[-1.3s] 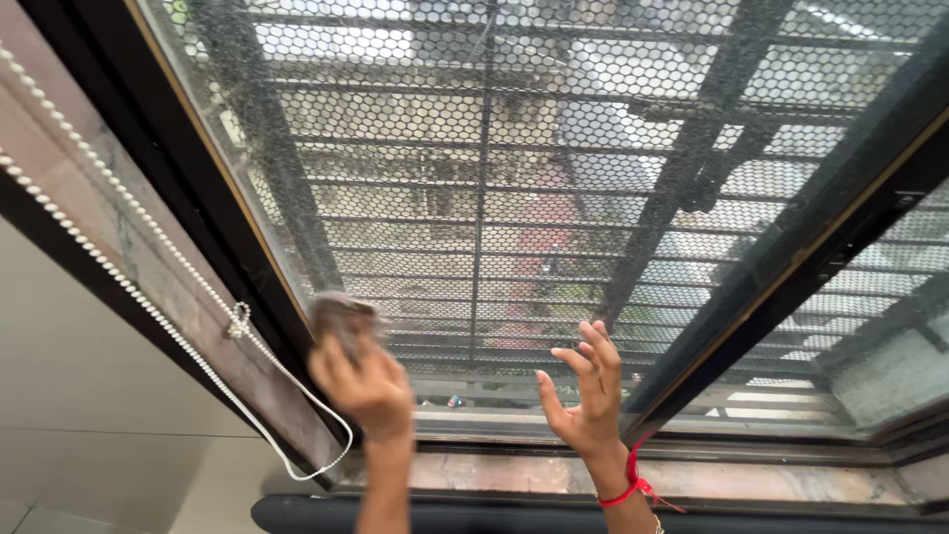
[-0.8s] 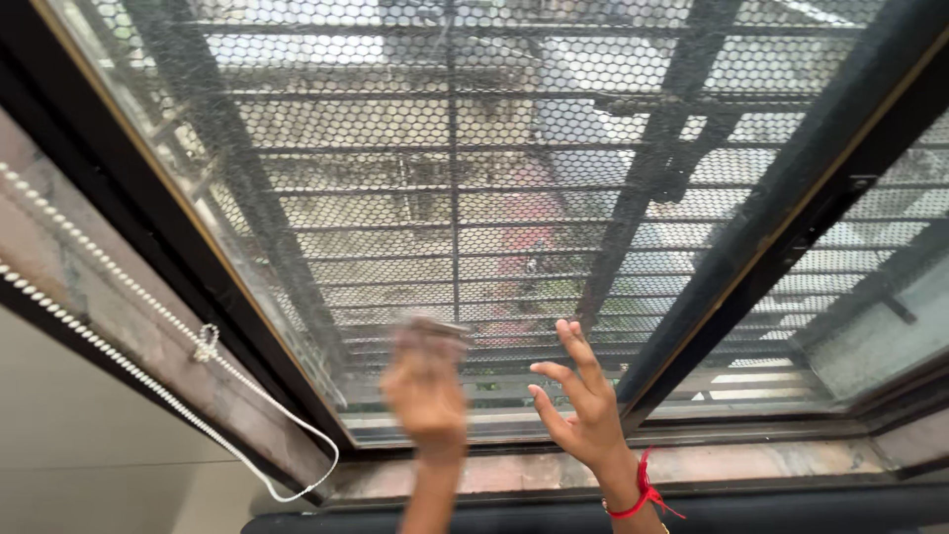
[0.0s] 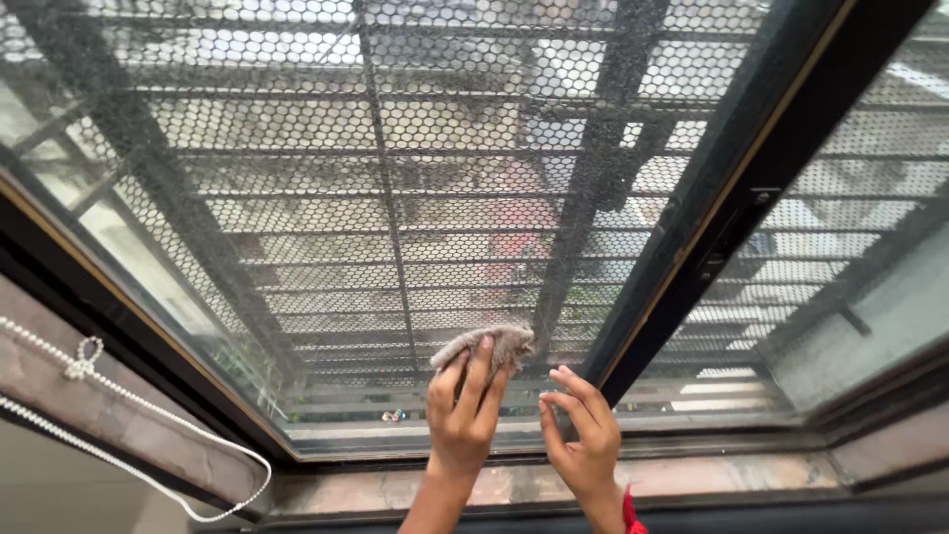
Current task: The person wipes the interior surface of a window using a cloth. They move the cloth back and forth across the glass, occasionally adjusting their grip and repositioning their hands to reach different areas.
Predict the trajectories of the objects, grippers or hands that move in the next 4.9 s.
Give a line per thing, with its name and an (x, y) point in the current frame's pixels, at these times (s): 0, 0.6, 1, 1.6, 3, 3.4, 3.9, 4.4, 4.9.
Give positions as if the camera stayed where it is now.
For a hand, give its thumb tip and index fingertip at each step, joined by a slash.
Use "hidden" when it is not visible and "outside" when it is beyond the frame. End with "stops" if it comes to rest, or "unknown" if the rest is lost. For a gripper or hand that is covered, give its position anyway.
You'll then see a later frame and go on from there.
grey cleaning cloth: (489, 349) (492, 350) (475, 350) (505, 344) (590, 354) (551, 348) (322, 377) (308, 360) (544, 351)
left hand: (504, 369)/(503, 357) (500, 368)/(507, 353) (485, 372)/(493, 350) (495, 371)/(510, 350) (588, 392)/(610, 367) (545, 379)/(558, 357) (365, 381)/(347, 356) (348, 384)/(330, 355) (552, 382)/(570, 354)
right hand: (545, 402)/(547, 396) (554, 396)/(557, 390) (525, 417)/(526, 406) (506, 427)/(524, 402) (541, 458)/(543, 444) (555, 459)/(554, 451) (546, 456)/(533, 451) (485, 479)/(512, 416) (531, 457)/(547, 427)

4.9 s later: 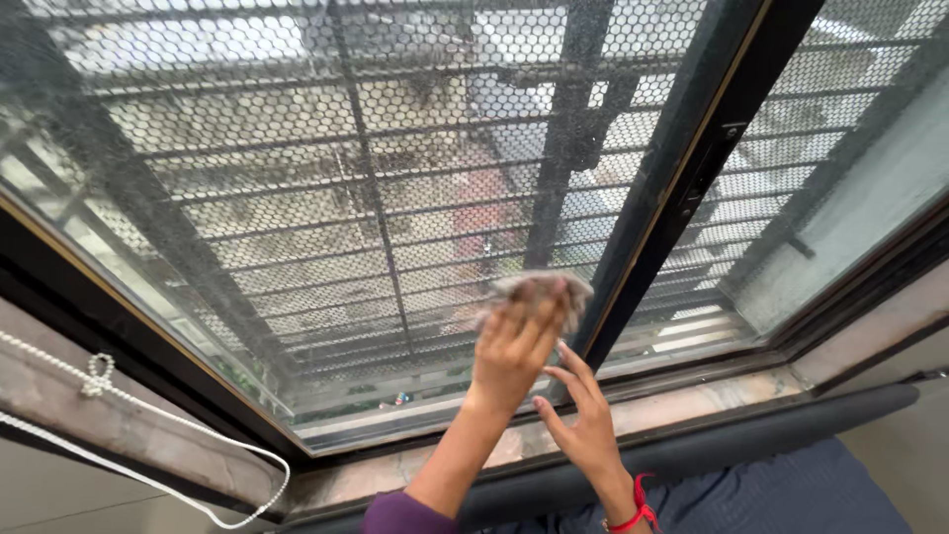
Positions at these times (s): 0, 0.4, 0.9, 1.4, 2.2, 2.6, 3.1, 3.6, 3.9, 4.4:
grey cleaning cloth: (537, 297) (577, 290) (556, 387) (540, 397) (586, 303) (560, 309) (516, 324) (496, 342) (527, 312) (467, 341)
left hand: (548, 324)/(561, 295) (580, 322)/(596, 289) (544, 379)/(547, 360) (501, 394)/(495, 378) (401, 391)/(371, 340) (398, 389)/(369, 342) stops
right hand: (537, 399)/(548, 370) (605, 364)/(618, 341) (552, 404)/(565, 355) (566, 391)/(560, 356) (558, 320)/(563, 305) (535, 319)/(558, 292) (503, 344)/(507, 315) (510, 356)/(491, 341) (523, 327)/(519, 322) (471, 350)/(456, 339)

